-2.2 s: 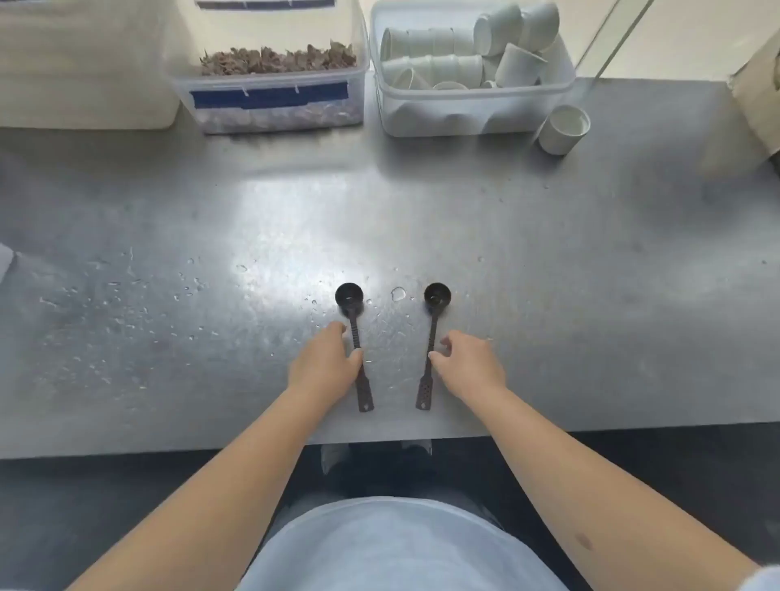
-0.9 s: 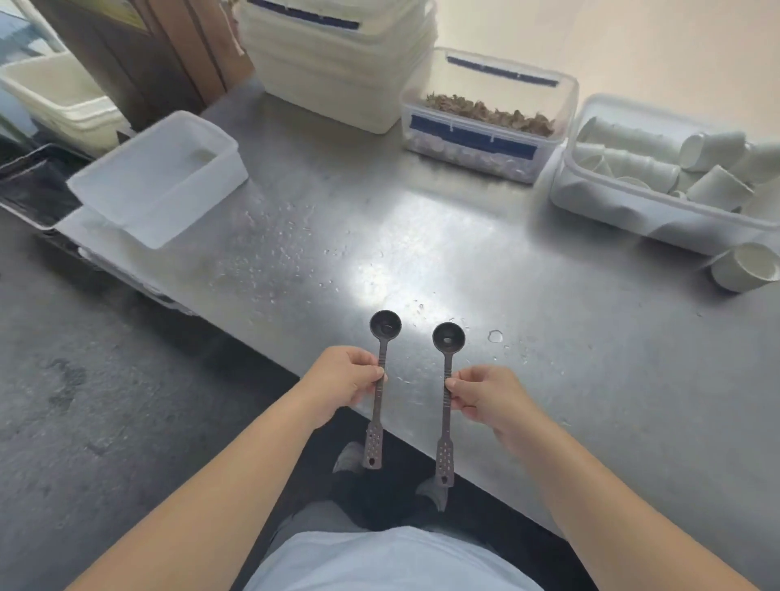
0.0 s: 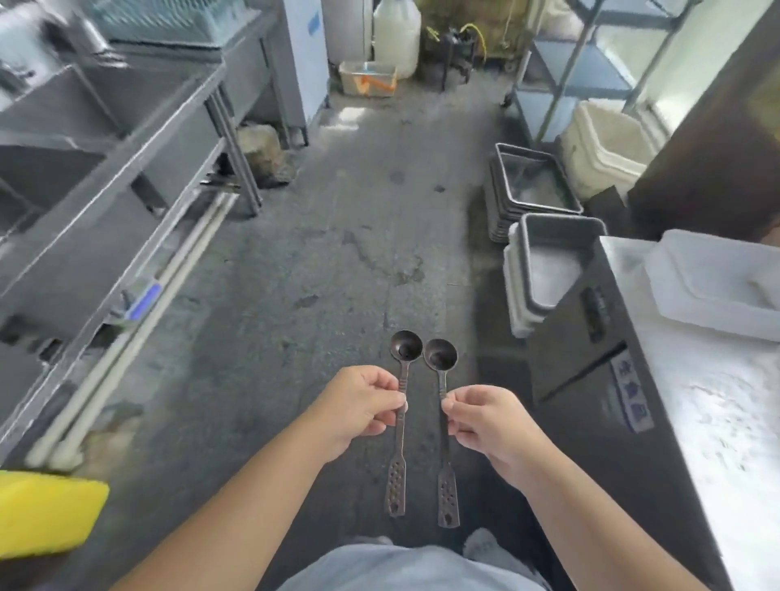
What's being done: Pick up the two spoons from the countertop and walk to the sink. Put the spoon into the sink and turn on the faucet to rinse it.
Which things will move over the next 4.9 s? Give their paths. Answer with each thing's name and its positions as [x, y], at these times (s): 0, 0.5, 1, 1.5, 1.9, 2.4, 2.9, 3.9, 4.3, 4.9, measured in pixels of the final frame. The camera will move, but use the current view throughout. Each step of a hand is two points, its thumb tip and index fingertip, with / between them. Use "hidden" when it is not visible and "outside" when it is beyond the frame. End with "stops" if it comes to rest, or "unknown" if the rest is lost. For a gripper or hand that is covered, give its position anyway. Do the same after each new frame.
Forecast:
dark brown long-handled spoon: [401, 422] [269, 292] [187, 189] [40, 136] outside outside [35, 261] [26, 247] stops
dark brown long-handled spoon: [445, 431] [307, 279] [211, 171] [72, 124] outside [27, 206] [62, 242] [25, 218] stops
left hand: [402, 400]/[400, 393] [268, 287]/[265, 283] [185, 193]/[183, 191] [44, 147]/[40, 143] outside [6, 247]/[3, 244] [50, 278]/[42, 272] outside outside outside
right hand: [441, 407]/[441, 419] [302, 275]/[303, 273] [207, 179]/[206, 174] [74, 134]/[76, 139] [3, 143]/outside [37, 214]/[34, 215] [73, 248]/[68, 246] outside unknown

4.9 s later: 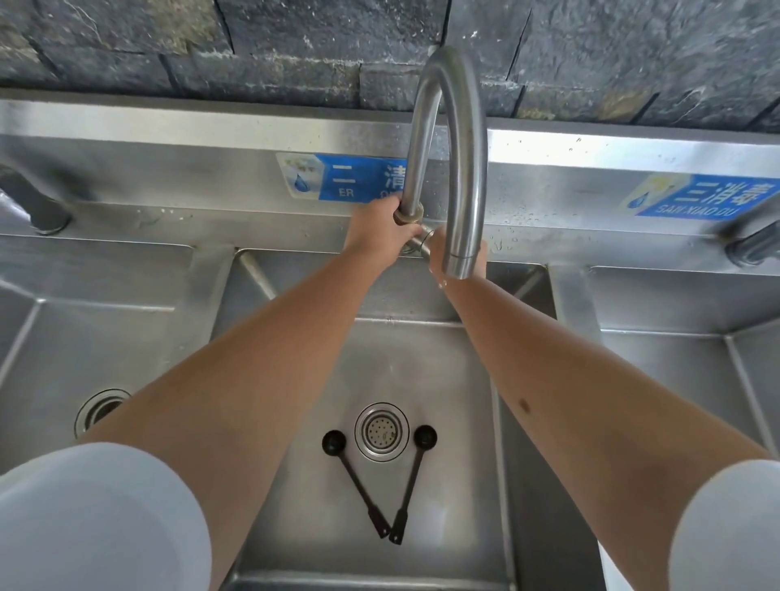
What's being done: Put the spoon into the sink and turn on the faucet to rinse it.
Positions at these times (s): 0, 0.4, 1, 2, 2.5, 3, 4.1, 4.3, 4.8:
dark brown long-handled spoon: [411, 484] [411, 484] [419, 484] [447, 538] [454, 507] [456, 470] [460, 407] [471, 407] [449, 366]
left hand: [401, 226]/[409, 228] [417, 399]/[417, 395] [417, 482]/[425, 483] [426, 464]/[434, 446] [428, 432]/[429, 414] [419, 397]/[427, 377] [426, 346]/[433, 348] [431, 353]/[437, 346] [386, 324]/[388, 315]
right hand: [444, 229]/[448, 236] [424, 378]/[418, 394] [419, 476]/[413, 483] [444, 507]/[431, 517] [454, 504]/[438, 497] [462, 481]/[447, 477] [469, 431]/[460, 418] [483, 428]/[475, 423] [482, 395]/[484, 384]

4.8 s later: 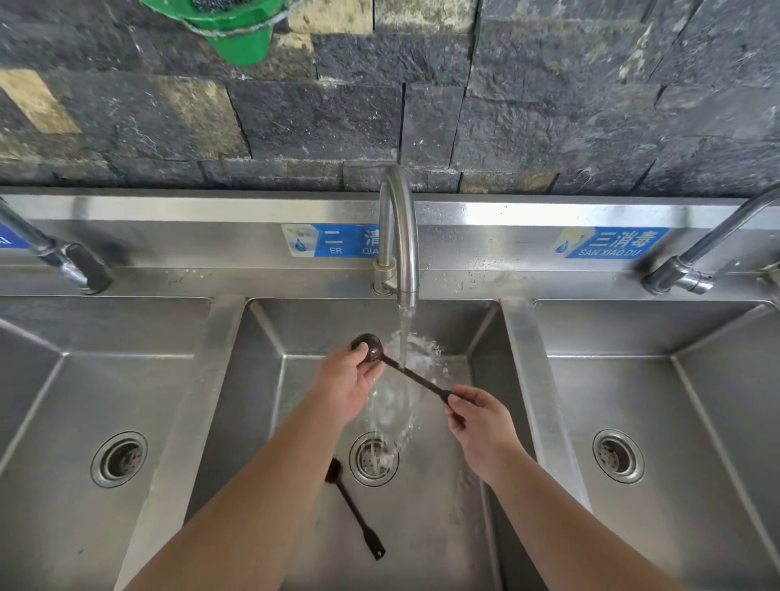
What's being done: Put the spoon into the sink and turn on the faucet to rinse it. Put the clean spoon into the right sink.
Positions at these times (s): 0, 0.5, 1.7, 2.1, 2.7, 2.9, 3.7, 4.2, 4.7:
dark brown long-handled spoon: [417, 378] [353, 348] [445, 374] [392, 347] [339, 350] [380, 367] [552, 462] [661, 509] [618, 525]
left hand: [368, 350]/[371, 343] [297, 331]/[297, 322] [375, 352]/[381, 336] [323, 331]/[328, 315] [262, 340]/[264, 322] [310, 353]/[313, 336] [546, 455]/[556, 440] [654, 510]/[662, 510] [613, 526]/[617, 532]
right hand: [448, 404]/[449, 395] [393, 369]/[393, 359] [492, 400]/[498, 386] [441, 373]/[445, 360] [392, 371]/[396, 355] [434, 390]/[436, 377] [558, 513]/[557, 489] [661, 530]/[659, 526] [623, 536]/[617, 532]

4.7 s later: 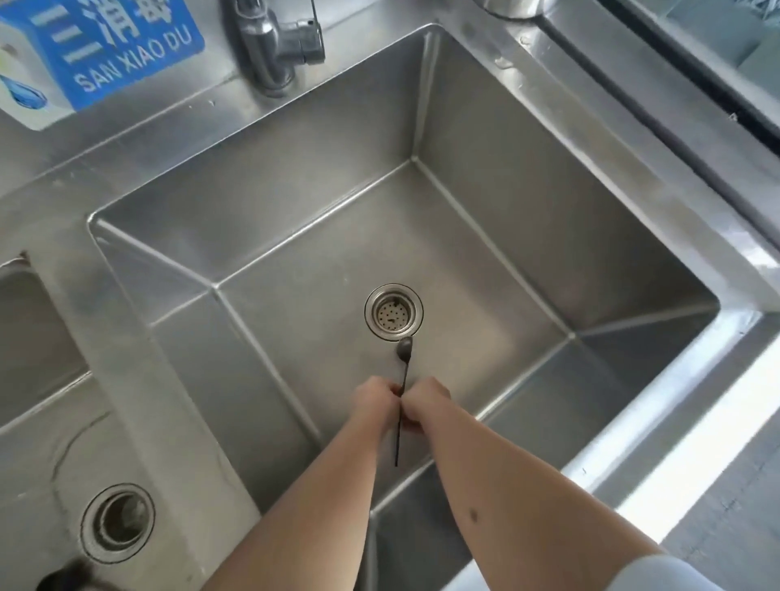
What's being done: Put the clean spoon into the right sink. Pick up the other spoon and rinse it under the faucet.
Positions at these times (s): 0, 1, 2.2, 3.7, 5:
dark brown long-handled spoon: [73, 582] [73, 582] outside outside outside
left hand: [395, 407]/[405, 406] outside/[1, 504] outside outside outside
right hand: [407, 410]/[403, 408] [12, 572]/[21, 489] outside outside outside

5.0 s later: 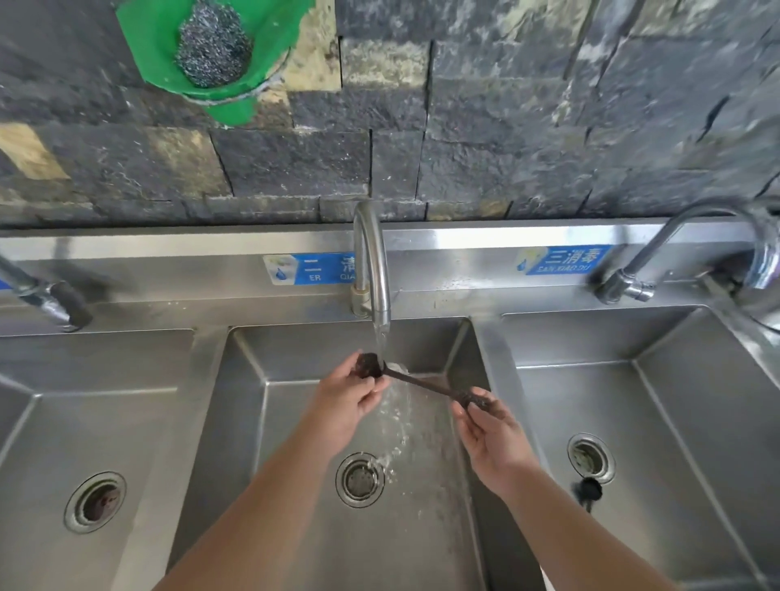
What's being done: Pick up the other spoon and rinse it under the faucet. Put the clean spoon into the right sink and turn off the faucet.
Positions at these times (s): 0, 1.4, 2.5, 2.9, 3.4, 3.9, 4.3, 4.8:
dark brown long-handled spoon: [423, 384] [299, 370] [463, 461] [512, 439] [615, 469] [558, 507] [565, 508] [573, 515]
left hand: [378, 383]/[373, 356] [241, 387]/[230, 367] [452, 436]/[458, 439] [510, 432]/[507, 423] [611, 469]/[623, 460] [563, 512]/[573, 505] [570, 493]/[555, 481] [536, 412]/[539, 388]
right hand: [467, 410]/[471, 394] [358, 360]/[353, 362] [499, 510]/[469, 488] [520, 490]/[518, 474] [621, 493]/[612, 493] [571, 509]/[565, 513] [579, 500]/[571, 505] [549, 422]/[530, 400]

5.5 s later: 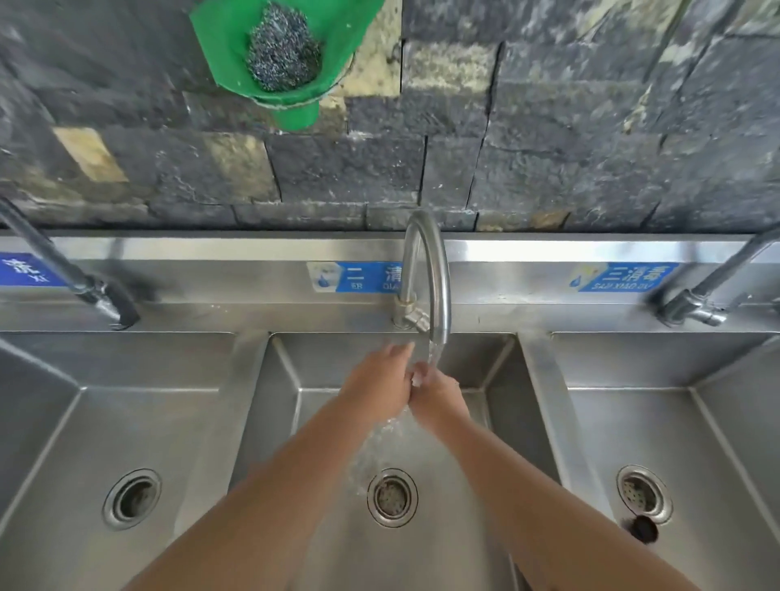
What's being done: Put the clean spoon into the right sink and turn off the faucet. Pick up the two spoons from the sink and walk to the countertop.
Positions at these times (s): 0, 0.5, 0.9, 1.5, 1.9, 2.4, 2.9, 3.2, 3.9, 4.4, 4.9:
dark brown long-handled spoon: [622, 549] [622, 549] [622, 549] [622, 549] [622, 549] [622, 549] [622, 549] [622, 549] [622, 549] [616, 539] [647, 529]
dark brown long-handled spoon: [642, 536] [642, 536] [642, 536] [642, 536] [642, 536] [642, 536] [642, 536] [642, 536] [642, 536] [651, 568] [673, 546]
left hand: [405, 369]/[411, 340] [398, 339]/[411, 297] [392, 341]/[411, 293] [409, 412]/[409, 369] [423, 489]/[421, 436] outside/[426, 536] outside/[466, 547] outside/[570, 550] [699, 590]/[672, 565] [615, 546]/[599, 532] [635, 524]/[640, 527]
right hand: [412, 384]/[406, 377] [413, 332]/[416, 308] [426, 344]/[416, 310] [419, 405]/[405, 369] [432, 478]/[423, 430] outside/[468, 531] outside/[525, 553] outside/[637, 581] outside [640, 564]/[638, 563] [674, 546]/[665, 544]

